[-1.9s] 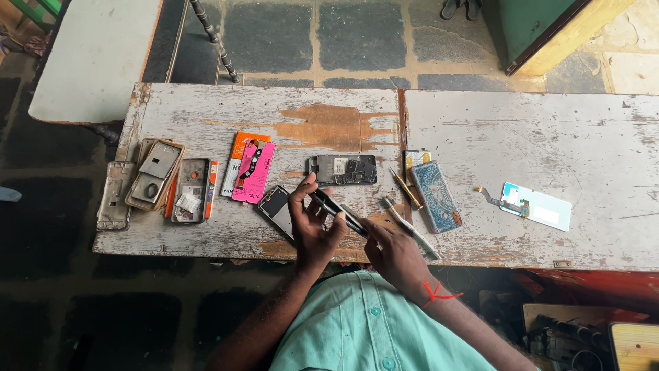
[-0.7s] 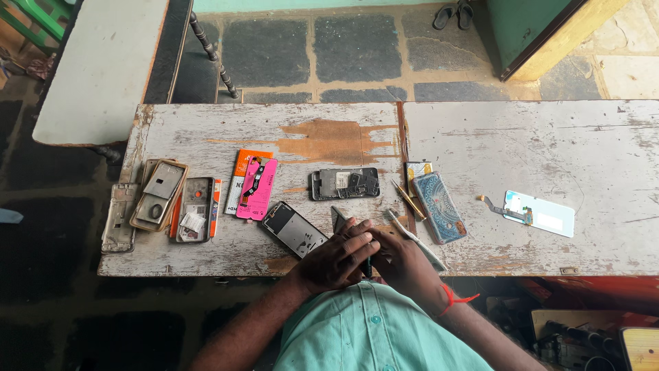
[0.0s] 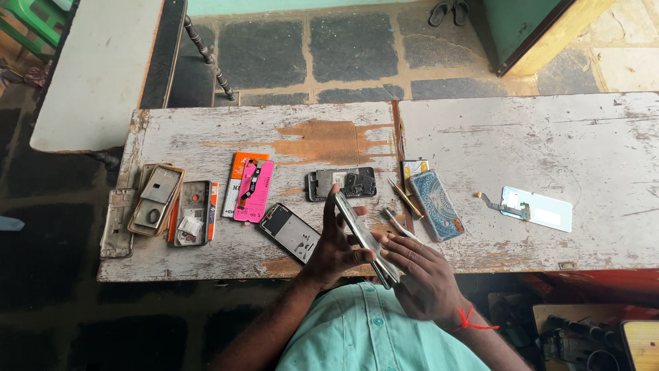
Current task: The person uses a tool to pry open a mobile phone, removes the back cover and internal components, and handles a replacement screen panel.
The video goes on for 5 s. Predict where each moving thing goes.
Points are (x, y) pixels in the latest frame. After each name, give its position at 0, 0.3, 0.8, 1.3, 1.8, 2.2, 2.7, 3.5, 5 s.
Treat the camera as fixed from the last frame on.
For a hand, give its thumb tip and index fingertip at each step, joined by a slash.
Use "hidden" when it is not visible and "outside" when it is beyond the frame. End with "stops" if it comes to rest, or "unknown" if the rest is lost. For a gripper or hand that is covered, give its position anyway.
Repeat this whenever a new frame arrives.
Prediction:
smartphone body with black internals: (359, 240) (359, 248) (359, 252) (358, 259) (355, 258) (344, 260) (340, 255) (349, 213) (321, 203)
grey-green phone back cover: (366, 238) (367, 248) (367, 250) (370, 259) (364, 256) (355, 260) (345, 257) (360, 234) (288, 224)
left hand: (369, 258)/(333, 189) (371, 287)/(346, 201) (366, 300)/(354, 213) (363, 302)/(356, 213) (355, 303)/(365, 228) (321, 264)/(359, 231) (325, 256)/(355, 233) (336, 212)/(367, 197) (277, 185)/(317, 161)
right hand: (393, 285)/(383, 252) (387, 257)/(381, 231) (377, 250)/(375, 239) (363, 264)/(370, 241) (362, 263)/(375, 228) (349, 253)/(370, 230) (343, 245)/(362, 231) (347, 220)/(375, 206) (286, 282)/(284, 243)

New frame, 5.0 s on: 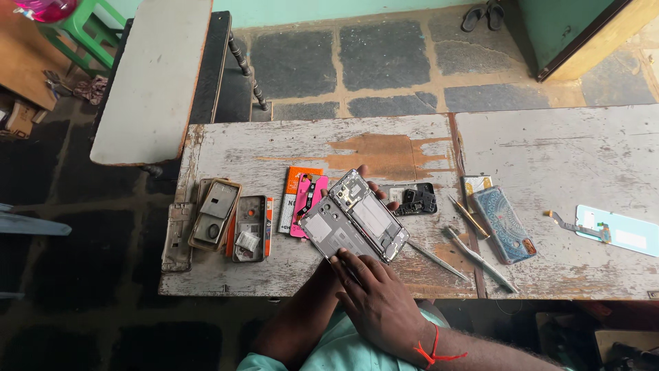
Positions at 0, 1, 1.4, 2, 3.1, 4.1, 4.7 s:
smartphone body with black internals: (369, 214) (366, 224) (372, 231) (376, 232) (374, 230) (368, 260) (372, 243)
grey-green phone back cover: (338, 237) (331, 250) (332, 257) (338, 256) (340, 253) (394, 236) (450, 272)
left hand: (323, 196)/(363, 171) (322, 196)/(369, 164) (315, 195)/(383, 175) (319, 197)/(388, 176) (316, 194)/(383, 170) (360, 223)/(367, 181) (397, 270)/(382, 194)
right hand: (340, 297)/(337, 257) (391, 286)/(415, 223) (395, 258)/(392, 262) (387, 264)/(388, 262) (394, 290)/(416, 244) (415, 260)/(407, 250) (445, 266)/(440, 257)

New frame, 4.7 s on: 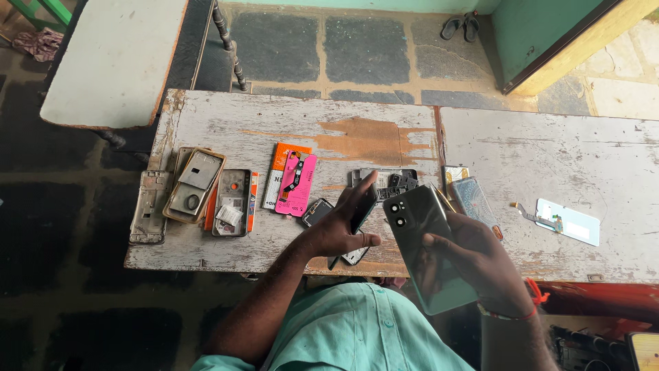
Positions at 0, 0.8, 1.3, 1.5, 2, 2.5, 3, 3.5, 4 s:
smartphone body with black internals: (358, 218) (350, 218) (354, 229) (354, 231) (362, 234) (372, 241) (371, 232) (370, 219) (353, 216)
grey-green phone back cover: (429, 249) hidden hidden hidden hidden (401, 242) stops
left hand: (381, 246)/(372, 172) (325, 190)/(362, 190) (331, 199)/(364, 204) (327, 199)/(363, 205) (359, 240)/(363, 209) (373, 213)/(382, 219) (366, 228)/(373, 219) (361, 233)/(369, 218) (349, 231)/(347, 213)
right hand: (429, 240)/(423, 233) (376, 249)/(374, 235) (359, 252)/(354, 233) (363, 255)/(353, 231) (377, 237)/(379, 225) (395, 215)/(404, 186) (389, 195)/(394, 194) (398, 174)/(393, 175) (380, 214)/(376, 208)

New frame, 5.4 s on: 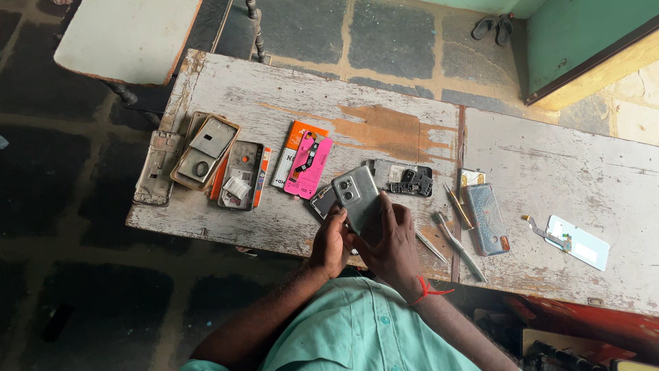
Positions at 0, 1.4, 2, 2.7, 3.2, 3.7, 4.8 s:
smartphone body with black internals: (359, 209) (350, 216) (356, 229) (390, 231) (395, 251) (457, 318) hidden
grey-green phone back cover: (362, 206) (386, 216) (364, 226) (394, 247) (412, 260) hidden hidden
left hand: (343, 210)/(354, 198) (324, 202)/(361, 194) (349, 224)/(363, 199) (364, 197)/(367, 190) (367, 226)/(372, 213) (333, 245)/(334, 238) (280, 252)/(279, 250)
right hand: (350, 238)/(384, 192) (381, 235)/(392, 205) (353, 251)/(366, 212) (414, 241)/(407, 230) (425, 275)/(419, 254) (500, 316)/(487, 307) (425, 212)/(416, 213)

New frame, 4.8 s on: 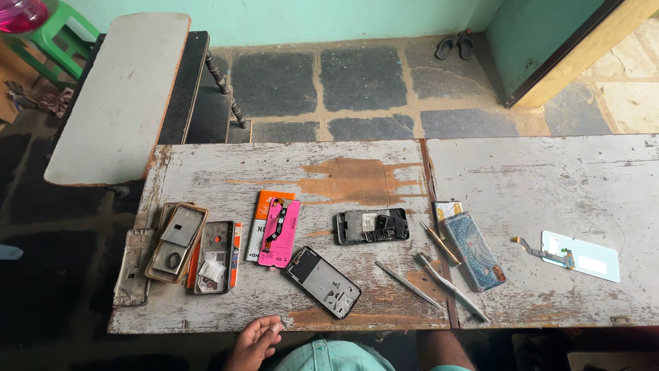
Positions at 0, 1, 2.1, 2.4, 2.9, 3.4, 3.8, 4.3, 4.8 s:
black-edged phone frame with silver plate: (323, 282) (331, 292) (329, 292) (323, 308) (323, 308) (323, 308) (323, 308) (331, 287) (336, 298)
pink replacement screen with flex cable: (279, 233) (279, 233) (284, 226) (325, 256) (333, 264) (355, 288) (358, 270) (381, 265) (392, 264)
left hand: (276, 326)/(278, 321) (309, 292)/(338, 262) (290, 248)/(256, 218) (315, 283)/(305, 252) (318, 290)/(316, 270) (326, 299)/(337, 281) (312, 291)/(304, 233) (313, 300)/(320, 249) (321, 308)/(318, 259)
right hand: (419, 252)/(411, 252) (398, 335)/(403, 340) (370, 303)/(368, 293) (347, 260)/(359, 235) (361, 250)/(359, 236) (396, 241)/(354, 269) (387, 268)/(351, 277) (411, 267)/(370, 261) (427, 270)/(382, 261)

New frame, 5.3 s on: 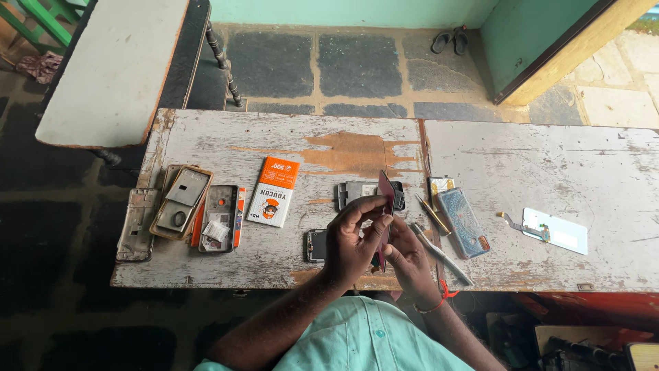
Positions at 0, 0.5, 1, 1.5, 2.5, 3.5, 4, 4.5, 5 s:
black-edged phone frame with silver plate: (319, 245) (319, 245) (319, 245) (319, 245) (336, 230) (317, 211) (322, 214) (344, 217) (336, 200)
pink replacement screen with flex cable: (384, 221) (383, 232) (434, 209) (425, 211) (441, 198) (445, 213) (443, 214) (413, 212) (395, 224)
left hand: (389, 218)/(383, 199) (385, 226)/(378, 201) (290, 192)/(279, 185) (268, 198)/(255, 189) (321, 250)/(301, 206) (297, 235)/(265, 178) (301, 237)/(269, 178) (329, 242)/(294, 181) (326, 243)/(282, 184)
right hand: (385, 250)/(382, 215) (391, 265)/(377, 232) (444, 227)/(425, 200) (433, 231)/(420, 200) (448, 207)/(427, 188) (432, 246)/(433, 198) (430, 249)/(435, 197) (404, 249)/(408, 198) (393, 263)/(393, 208)

